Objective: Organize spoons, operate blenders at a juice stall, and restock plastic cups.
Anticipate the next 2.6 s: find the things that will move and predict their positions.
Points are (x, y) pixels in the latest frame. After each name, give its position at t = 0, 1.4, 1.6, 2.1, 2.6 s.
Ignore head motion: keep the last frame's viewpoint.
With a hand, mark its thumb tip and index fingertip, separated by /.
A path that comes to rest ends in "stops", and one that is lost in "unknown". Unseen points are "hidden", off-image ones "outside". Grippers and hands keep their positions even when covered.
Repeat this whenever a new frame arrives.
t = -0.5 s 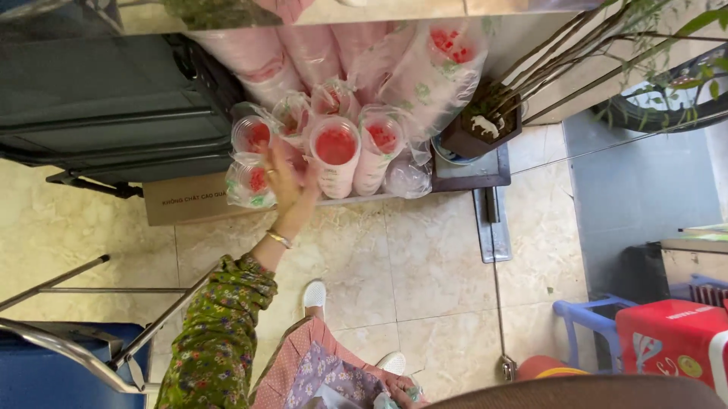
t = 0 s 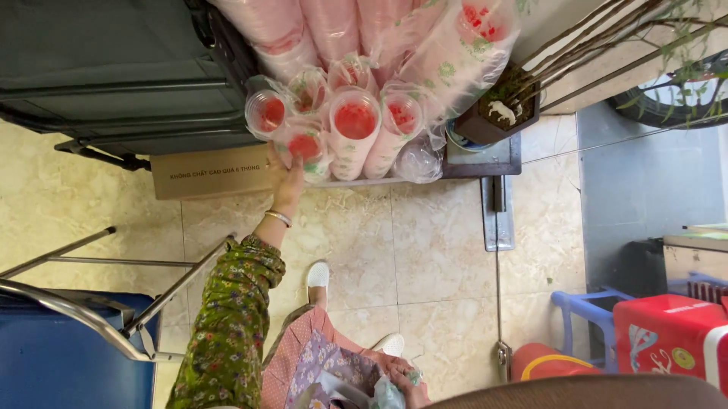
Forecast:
long wrapped sleeve of plastic cups: hidden (186, 227) (376, 397) outside outside
crumpled green-printed plastic wrapper: (392, 392) (422, 400) outside outside hidden
left hand: (300, 154)/(270, 138) (176, 309)/(139, 309) outside outside outside
right hand: (395, 375)/(390, 371) (441, 357)/(432, 332) (563, 407)/(534, 346) outside unknown

